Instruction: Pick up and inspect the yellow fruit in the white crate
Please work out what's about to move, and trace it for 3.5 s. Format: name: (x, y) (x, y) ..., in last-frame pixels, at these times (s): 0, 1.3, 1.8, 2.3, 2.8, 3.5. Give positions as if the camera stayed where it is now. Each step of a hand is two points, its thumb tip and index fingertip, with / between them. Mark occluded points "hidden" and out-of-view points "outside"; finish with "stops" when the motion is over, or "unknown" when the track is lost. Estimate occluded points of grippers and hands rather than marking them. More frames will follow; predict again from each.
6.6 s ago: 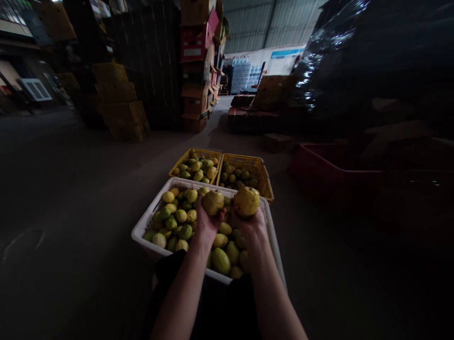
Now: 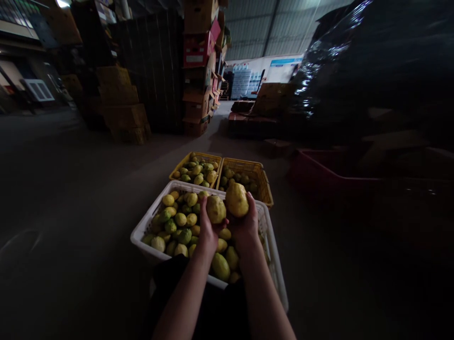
large bumpy yellow lemon: (237, 200) (245, 203) (244, 204) (244, 203) (241, 207) (233, 214)
right hand: (245, 192)/(233, 194) (251, 197)/(246, 197) (248, 202)/(241, 198) (252, 198)/(244, 194) (245, 198)/(242, 189) (240, 202)/(233, 195)

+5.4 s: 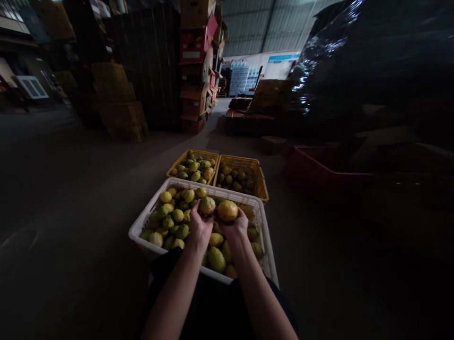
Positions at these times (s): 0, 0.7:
large bumpy yellow lemon: (227, 211) (242, 213)
right hand: (234, 203)/(230, 196) (242, 198)/(235, 198)

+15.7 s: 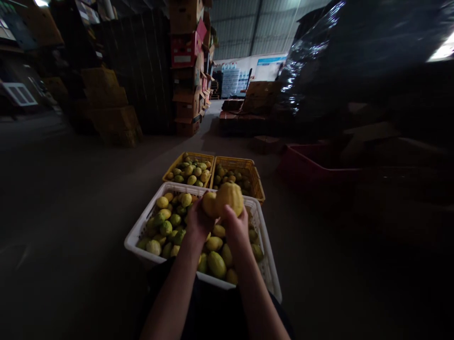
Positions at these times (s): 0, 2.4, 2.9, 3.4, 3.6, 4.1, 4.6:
large bumpy yellow lemon: (230, 200) (230, 238) (228, 233) (225, 231) (225, 234) (227, 230) (227, 233)
smooth round yellow lemon: (211, 204) (210, 231) (200, 221) (202, 224) (201, 225) (197, 219) (201, 224)
left hand: (203, 197)/(211, 190) (204, 218)/(208, 216) (191, 212)/(203, 214) (193, 216)/(201, 219) (193, 217)/(199, 220) (188, 211)/(197, 212) (192, 213)/(201, 213)
right hand: (220, 202)/(225, 192) (237, 225)/(234, 227) (235, 223)/(229, 225) (232, 223)/(227, 225) (229, 224)/(225, 227) (231, 221)/(227, 221) (234, 223)/(228, 224)

